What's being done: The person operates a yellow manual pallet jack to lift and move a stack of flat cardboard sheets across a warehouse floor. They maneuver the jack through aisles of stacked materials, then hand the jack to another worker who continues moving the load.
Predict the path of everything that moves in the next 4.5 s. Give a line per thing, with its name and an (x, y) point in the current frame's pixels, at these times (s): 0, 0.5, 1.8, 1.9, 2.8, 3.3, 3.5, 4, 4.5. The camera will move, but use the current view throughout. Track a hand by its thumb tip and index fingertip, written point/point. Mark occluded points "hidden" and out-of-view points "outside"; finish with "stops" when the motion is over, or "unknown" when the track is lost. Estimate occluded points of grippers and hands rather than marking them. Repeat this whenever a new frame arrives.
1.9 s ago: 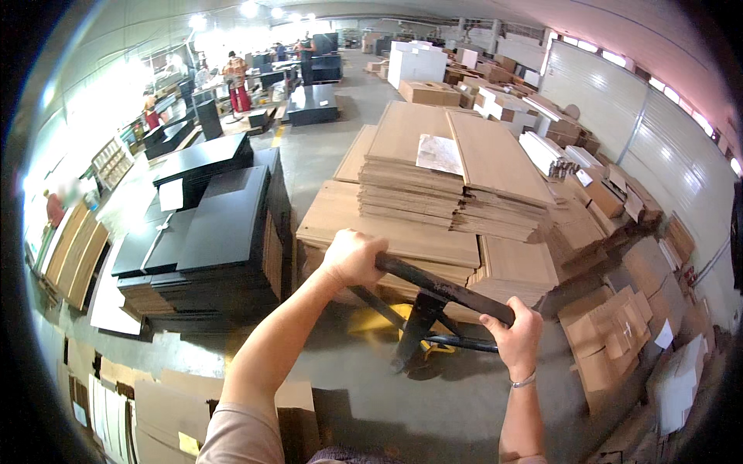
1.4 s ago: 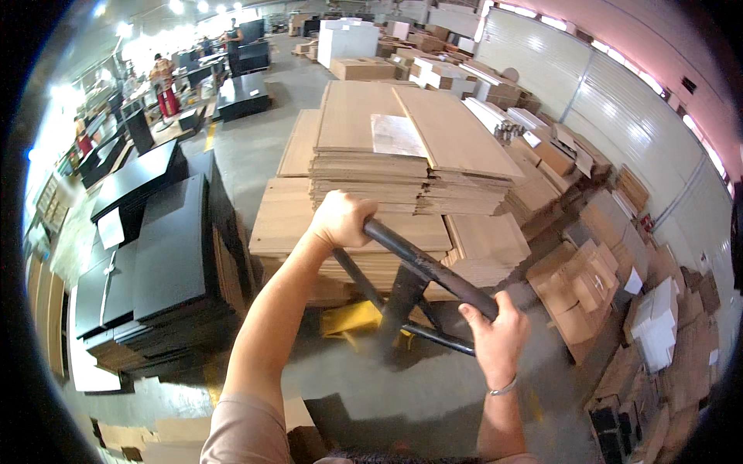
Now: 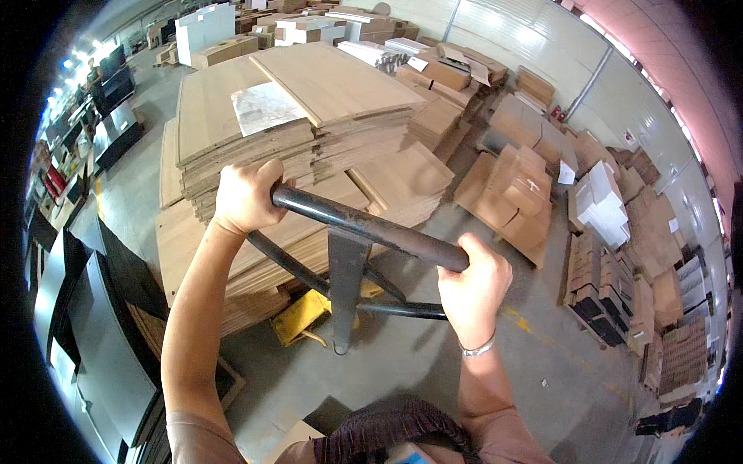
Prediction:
yellow pallet jack with black handle: (331, 307) (377, 294) (444, 234) (444, 231) (436, 196) (432, 178) (428, 171) (417, 157) (397, 150)
stack of flat tan sheets: (296, 157) (357, 151) (417, 150) (415, 148) (404, 126) (400, 109) (397, 105) (383, 100) (362, 95)
left hand: (287, 182)/(270, 185) (296, 173)/(284, 178) (302, 149)/(294, 146) (301, 146)/(294, 145) (313, 126)/(306, 125) (314, 114)/(311, 109) (312, 109)/(310, 105) (304, 104)/(301, 102) (274, 105)/(272, 93)
right hand: (447, 259)/(459, 255) (443, 239)/(452, 232) (439, 174)/(443, 173) (438, 171)/(442, 171) (431, 135)/(432, 136) (426, 116)/(425, 117) (421, 110)/(422, 110) (407, 99)/(408, 99) (392, 86)/(392, 87)

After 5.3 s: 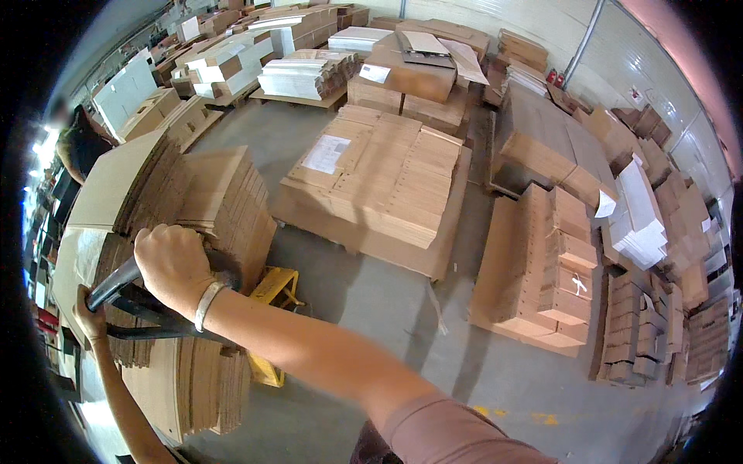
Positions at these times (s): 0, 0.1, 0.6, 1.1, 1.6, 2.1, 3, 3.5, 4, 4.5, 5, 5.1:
yellow pallet jack with black handle: (269, 297) (265, 287) (239, 309) (192, 254) (167, 229) (158, 191) (152, 219) (228, 278) stops
stack of flat tan sheets: (157, 226) (155, 218) (137, 204) (115, 215) (109, 198) (102, 160) (80, 207) (128, 258) stops
left hand: (92, 295)/(88, 297) (90, 290)/(88, 291) (89, 261)/(87, 261) (97, 223)/(92, 225) (99, 193)/(93, 196) (100, 177)/(94, 182) (203, 358)/(188, 353) outside outside outside outside outside
right hand: (150, 254)/(154, 251) (150, 243)/(152, 240) (153, 191)/(155, 192) (162, 154)/(164, 153) (163, 129)/(162, 123) (157, 119)/(159, 114) (164, 115)/(157, 91) unknown

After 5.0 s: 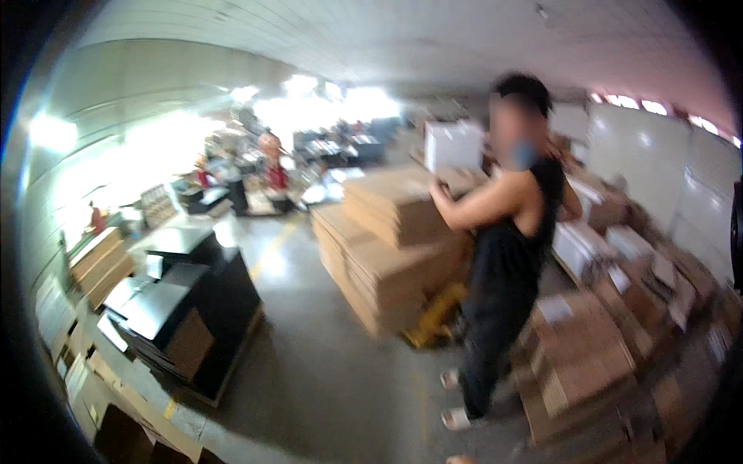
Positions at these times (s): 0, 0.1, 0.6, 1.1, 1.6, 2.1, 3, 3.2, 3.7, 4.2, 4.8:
yellow pallet jack with black handle: (437, 316) (437, 316) (437, 316) (437, 316) (437, 316) (437, 316) (462, 236) (456, 237) (444, 231) (435, 229) (432, 231)
stack of flat tan sheets: (389, 238) (389, 238) (389, 238) (389, 238) (389, 238) (389, 238) (375, 242) (367, 244) (353, 247) (346, 241) (345, 238)
left hand: outside outside (320, 463)/(316, 460) outside (332, 376)/(332, 376) (315, 334)/(314, 340) (339, 235)/(331, 245) (338, 238)/(331, 247) (337, 239)/(325, 249) stops
right hand: outside outside outside outside (429, 340)/(432, 345) (395, 265)/(398, 270) (410, 242)/(416, 246) (411, 240)/(417, 243) (408, 235)/(411, 237) stops

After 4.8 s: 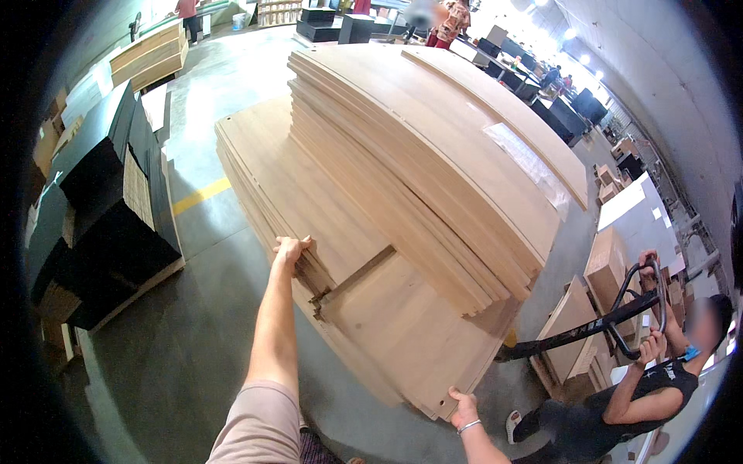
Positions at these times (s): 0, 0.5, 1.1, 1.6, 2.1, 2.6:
yellow pallet jack with black handle: (520, 350) (515, 358) (517, 383) (525, 380) (532, 379) (531, 386)
stack of flat tan sheets: (395, 215) (400, 213) (407, 210) (413, 211) (432, 210) (438, 200)
left hand: (310, 237)/(279, 239) (347, 330)/(315, 322) (392, 367)/(360, 358) (389, 380)/(363, 374) (377, 363)/(365, 361) (375, 354)/(365, 356)
right hand: (450, 389)/(452, 380) (442, 385)/(443, 378) (428, 378)/(429, 374) (430, 375)/(427, 370) (496, 409)/(496, 406) (524, 461)/(523, 460)

